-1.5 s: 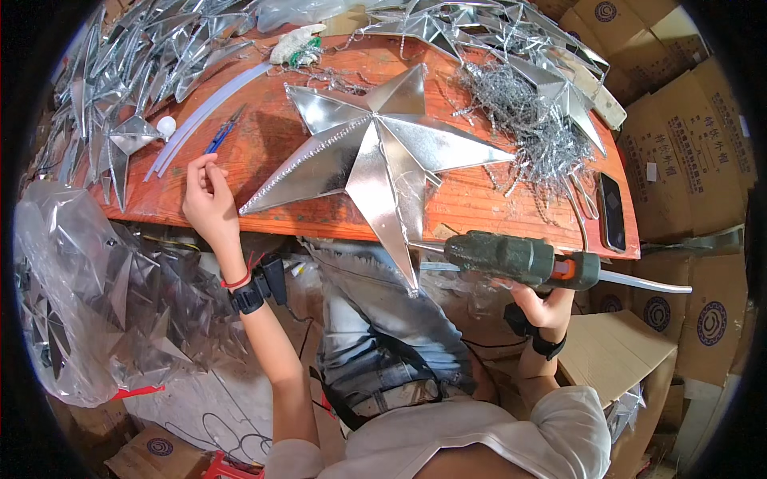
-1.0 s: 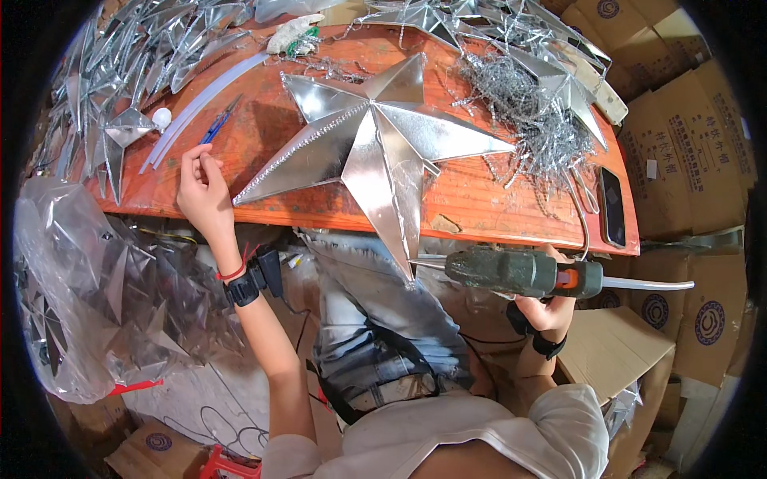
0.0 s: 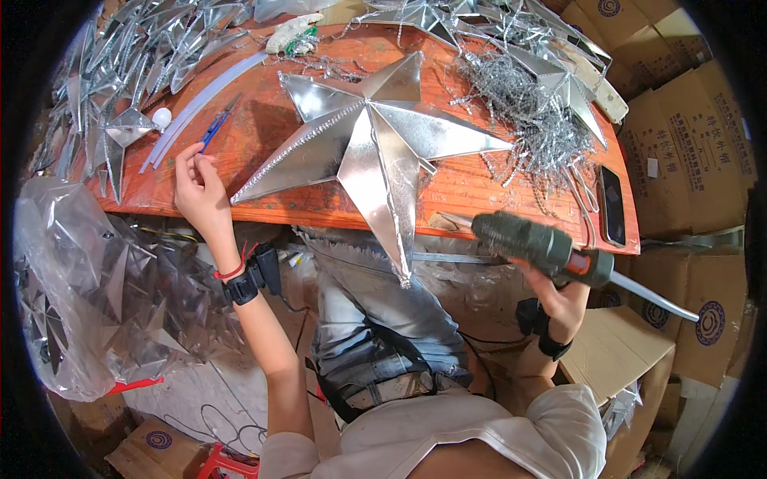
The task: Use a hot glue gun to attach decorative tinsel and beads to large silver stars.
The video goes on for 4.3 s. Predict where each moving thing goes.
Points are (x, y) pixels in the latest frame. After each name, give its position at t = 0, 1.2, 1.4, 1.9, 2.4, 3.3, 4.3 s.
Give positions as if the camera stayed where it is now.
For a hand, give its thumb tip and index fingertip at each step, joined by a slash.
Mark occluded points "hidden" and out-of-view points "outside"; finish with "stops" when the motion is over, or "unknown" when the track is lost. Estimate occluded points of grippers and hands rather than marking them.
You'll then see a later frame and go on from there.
dark green hot glue gun: (539, 247) (534, 172) stops
silver tinsel strand: hidden (407, 298) (408, 296) (418, 316) (419, 325) (477, 342) (401, 179)
left hand: (200, 155)/(200, 146) (412, 332)/(412, 334) (422, 334)/(428, 337) (432, 289)/(459, 304) (433, 327)/(458, 327) (438, 393)/(464, 384) (296, 181)/(319, 142)
right hand: (521, 272)/(536, 258) (537, 218)/(535, 225) (529, 220)/(530, 223) (503, 259)/(512, 251) (478, 354)/(482, 335) (572, 411)/(569, 425) (384, 97)/(381, 86)

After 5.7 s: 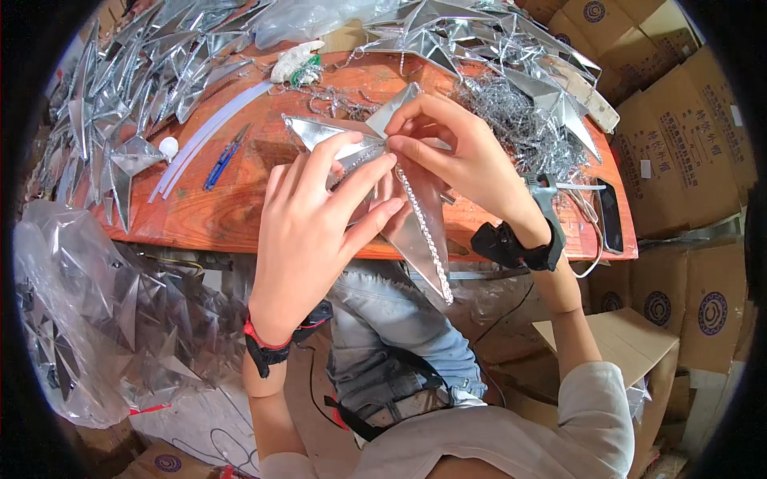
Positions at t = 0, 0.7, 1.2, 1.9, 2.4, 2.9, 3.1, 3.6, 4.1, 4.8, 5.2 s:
dark green hot glue gun: (543, 195) (543, 195) (543, 195) (543, 195) (544, 191) (587, 183) (605, 185) (628, 185) (620, 194) (502, 169) (494, 169)
large silver star: (386, 163) (386, 163) (386, 163) (385, 159) (366, 130) (303, 99) (312, 106) (384, 156) stops
silver tinsel strand: (422, 223) (416, 221) (320, 197) stops
left hand: (386, 207)/(384, 159) (371, 187)/(369, 152) (224, 298)/(226, 272) (432, 251)/(383, 223) (358, 222)/(308, 197) (249, 224)/(224, 185) (241, 239)/(222, 193) (279, 257)/(258, 203) (298, 238)/(281, 194) (223, 208)/(189, 184) (241, 175)/(238, 154)
right hand: (399, 146)/(397, 133) (408, 150)/(400, 140) (440, 161)/(441, 142) (565, 201)/(568, 204) (547, 211)/(560, 201) (570, 207)/(586, 200) (584, 209)/(594, 198) (591, 208)/(594, 207) (581, 212)/(581, 198) (474, 199)/(486, 173) (473, 203)/(482, 179)

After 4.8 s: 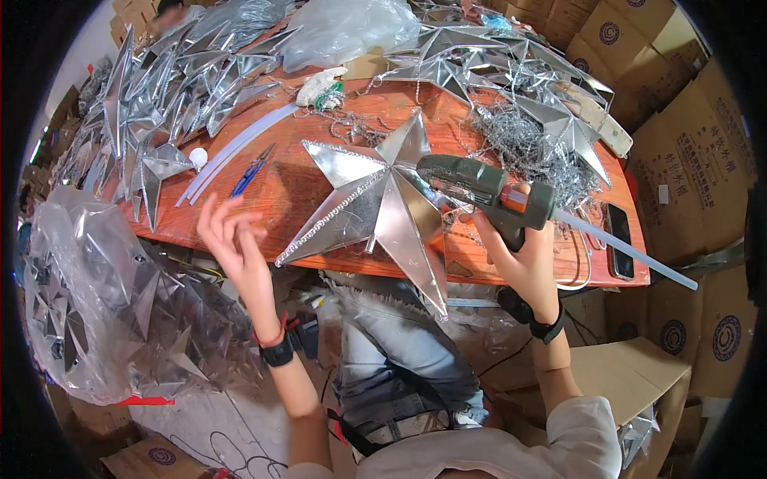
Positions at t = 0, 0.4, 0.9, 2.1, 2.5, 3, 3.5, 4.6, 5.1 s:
dark green hot glue gun: (489, 189) (489, 190) (491, 189) (505, 212) (508, 221) (517, 235) (526, 251) (531, 262) (528, 263)
left hand: (246, 217)/(216, 193) (265, 190)/(263, 169) (265, 190)/(266, 173) stops
right hand: (476, 221)/(488, 196) (476, 226)/(486, 203) (478, 225)/(488, 206) (495, 245)/(500, 233) (498, 255)/(505, 242) (504, 272)/(518, 255) (511, 289)/(522, 268) (515, 299)/(523, 278) (514, 296)/(522, 276)

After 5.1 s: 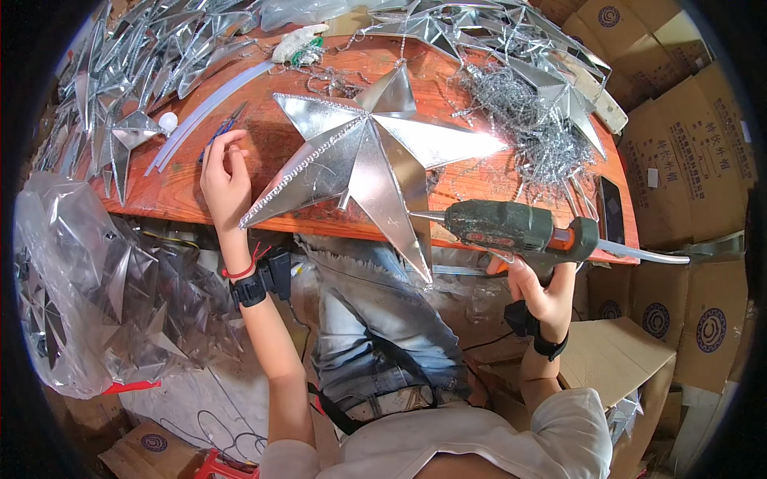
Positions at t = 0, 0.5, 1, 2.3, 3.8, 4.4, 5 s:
dark green hot glue gun: (520, 229) (526, 242) (531, 257) (538, 281) (529, 186) stops
silver tinsel strand: hidden hidden hidden hidden (424, 304) (453, 313) (461, 331)
left hand: (232, 147)/(240, 134) (231, 148)/(239, 134) (231, 146)/(237, 134) (231, 147)/(236, 134) (429, 325)/(439, 323) (440, 309)/(460, 316) (445, 338)/(458, 340)
right hand: (505, 264)/(513, 243) (509, 274)/(519, 253) (514, 288)/(527, 267) (523, 310)/(534, 284) (539, 237)/(537, 242) (478, 300)/(476, 294) (476, 366)/(468, 363)

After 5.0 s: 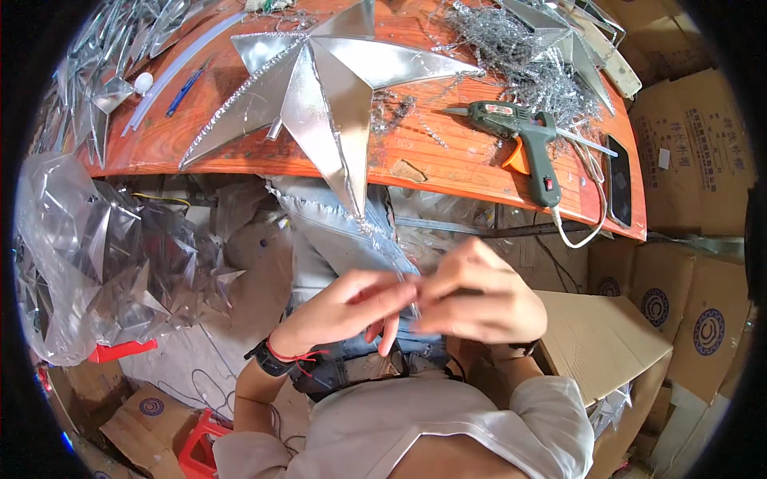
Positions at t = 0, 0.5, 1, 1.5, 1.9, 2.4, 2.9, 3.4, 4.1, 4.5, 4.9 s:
silver tinsel strand: (405, 287) (414, 320) (465, 254) (469, 260) (470, 263) (338, 144) (338, 108) (334, 116) stops
left hand: (405, 296)/(425, 299) (388, 310)/(416, 294) (387, 283)/(405, 278) (379, 277)/(396, 272) (364, 272)/(381, 270) (292, 275)/(303, 264) (246, 139)/(248, 97) (295, 120)/(296, 70) (310, 122)/(308, 60) stops
right hand: (437, 333)/(427, 329) (539, 379)/(515, 381) (586, 287)/(591, 278) (582, 290)/(586, 282) (602, 318)/(606, 306) (576, 34)/(578, 0) (330, 17)/(326, 9) (326, 38)/(322, 28) (326, 33)/(320, 22) (335, 31)/(327, 23) (336, 30)/(330, 26)

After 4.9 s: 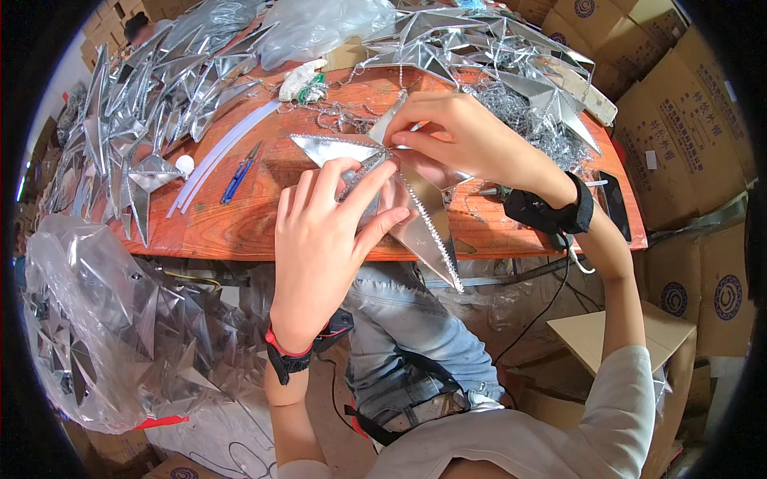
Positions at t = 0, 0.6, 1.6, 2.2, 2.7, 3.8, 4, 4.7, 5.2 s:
dark green hot glue gun: (513, 195) (513, 195) (513, 195) (578, 191) (643, 169) (568, 169) (539, 168) (527, 161) (516, 168)
large silver star: (388, 166) (388, 166) (376, 151) (368, 148) (392, 162) stops
silver tinsel strand: (427, 219) (370, 153) stops
left hand: (400, 215)/(385, 169) (332, 279)/(336, 294) (382, 239)/(348, 220) (283, 223)/(278, 190) (295, 212)/(297, 180) (284, 258)/(289, 248) (243, 272)/(255, 277) (221, 216)/(233, 200) (335, 168)/(344, 139)
right hand: (404, 140)/(395, 134) (700, 178)/(674, 202) (558, 217)/(563, 207) (545, 219)/(564, 208) (579, 216)/(587, 216) (519, 212)/(514, 214) (499, 213)/(494, 215) (491, 211)/(490, 206) (482, 218)/(480, 211)

